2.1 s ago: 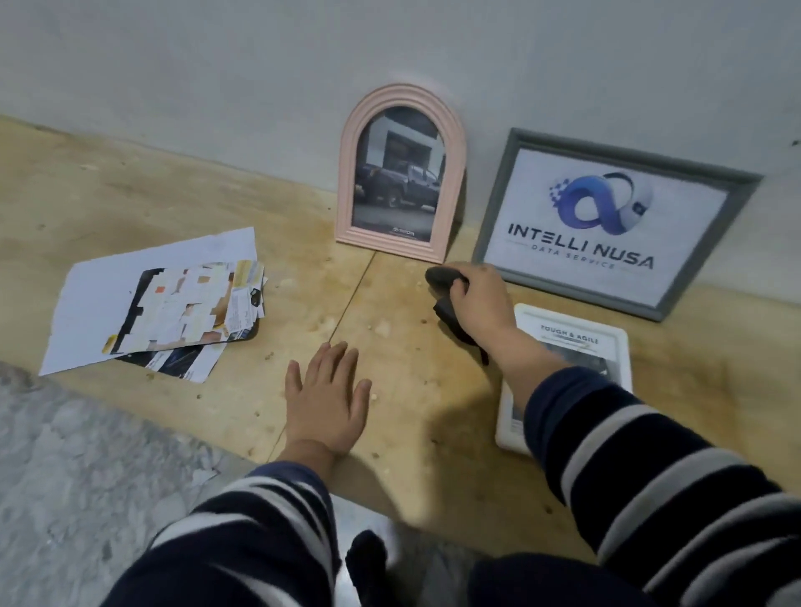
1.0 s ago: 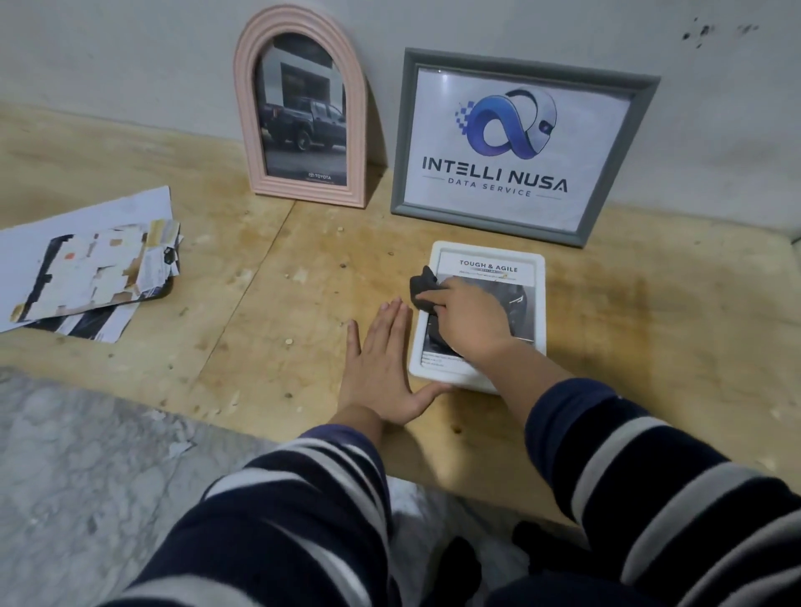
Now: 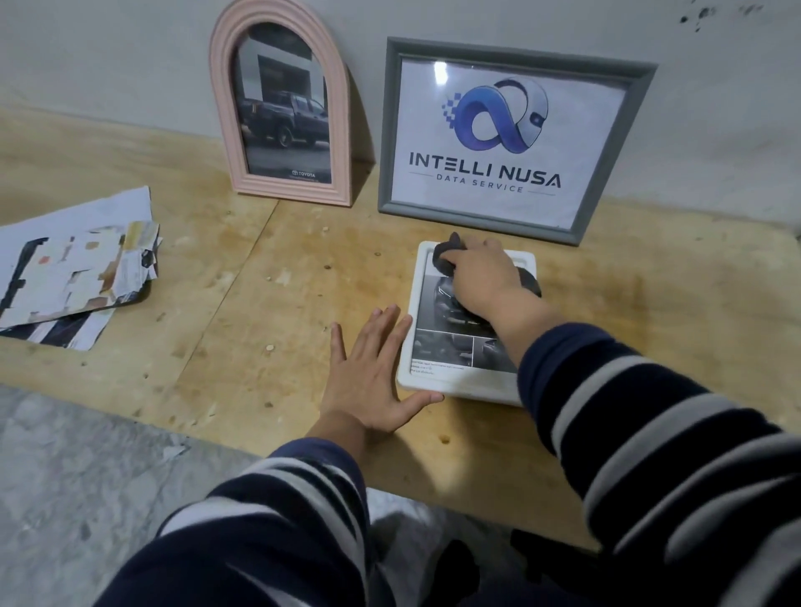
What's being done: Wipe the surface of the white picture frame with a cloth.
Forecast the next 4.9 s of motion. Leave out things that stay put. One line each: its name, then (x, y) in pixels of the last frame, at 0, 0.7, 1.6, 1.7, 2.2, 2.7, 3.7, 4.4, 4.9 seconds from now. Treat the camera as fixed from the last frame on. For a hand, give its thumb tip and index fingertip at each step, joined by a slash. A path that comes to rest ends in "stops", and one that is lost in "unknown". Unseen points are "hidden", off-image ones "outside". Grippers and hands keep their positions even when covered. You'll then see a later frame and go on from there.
dark wiping cloth: (452, 257) (448, 355) (493, 289) (490, 299) (485, 372) (528, 271) (532, 384) (524, 396) (497, 396)
left hand: (441, 387)/(406, 309) (440, 390)/(406, 313) (440, 391)/(413, 313) (441, 390)/(413, 312) (443, 392)/(414, 315) (439, 389)/(412, 313) (442, 393)/(414, 317) (424, 334)/(416, 314) (424, 331)/(418, 314)
right hand: (461, 271)/(446, 260) (467, 366)/(434, 359) (515, 292)/(485, 291) (515, 305)/(483, 303) (509, 377)/(473, 376) (547, 274)/(513, 264) (540, 402)/(520, 377) (496, 413)/(509, 367) (464, 410)/(484, 365)

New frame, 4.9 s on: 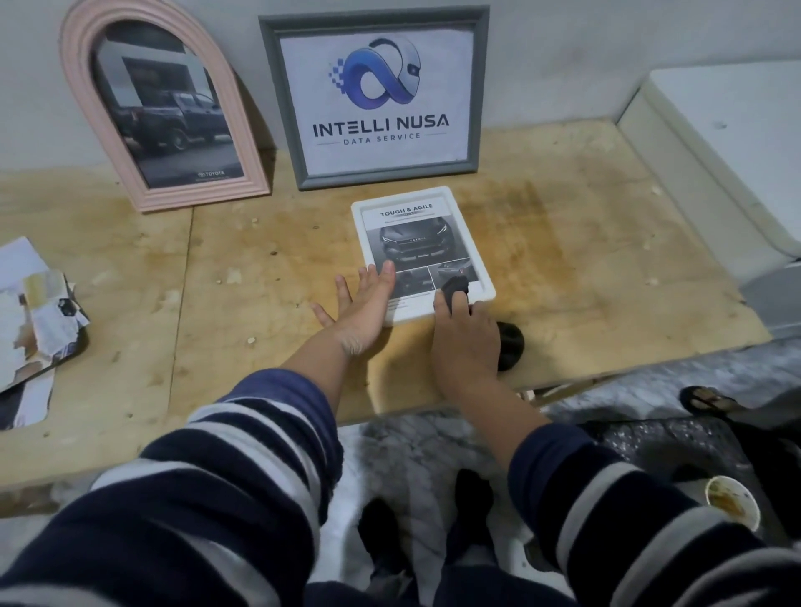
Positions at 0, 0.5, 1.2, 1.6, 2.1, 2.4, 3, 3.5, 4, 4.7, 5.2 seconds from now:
white picture frame: (421, 254) (421, 254) (422, 258) (420, 262) (416, 266) (418, 267) (417, 267) (424, 264) (284, 253) outside (54, 214)
dark wiping cloth: (466, 300) (436, 313) (490, 262) (451, 193) (434, 202) (413, 203) (414, 231) (457, 238) (341, 233) (153, 288) (180, 294)
left hand: (392, 268)/(376, 263) (391, 260)/(377, 263) (382, 281)/(365, 257) (366, 224)/(353, 224) (368, 219)/(353, 216) (366, 223)/(355, 218) (363, 218)/(359, 221) (367, 204)/(370, 222) (187, 230)/(233, 241) outside outside
right hand: (445, 322)/(447, 281) (412, 341)/(407, 301) (485, 231)/(465, 237) (452, 175)/(445, 152) (408, 189)/(400, 196) (374, 197)/(362, 201) (416, 177)/(404, 184) (486, 196)/(477, 212) (336, 187)/(331, 200) (97, 242)/(104, 239) (93, 148)/(92, 160)

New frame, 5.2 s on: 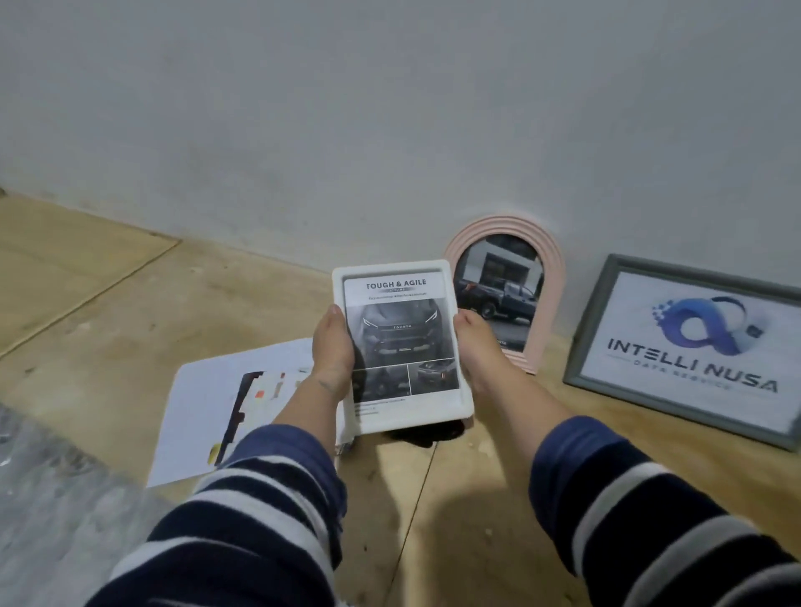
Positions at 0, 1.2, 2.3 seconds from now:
white picture frame: (402, 345) outside outside
left hand: (336, 308)/(364, 324) outside outside
right hand: (456, 315)/(443, 317) outside outside

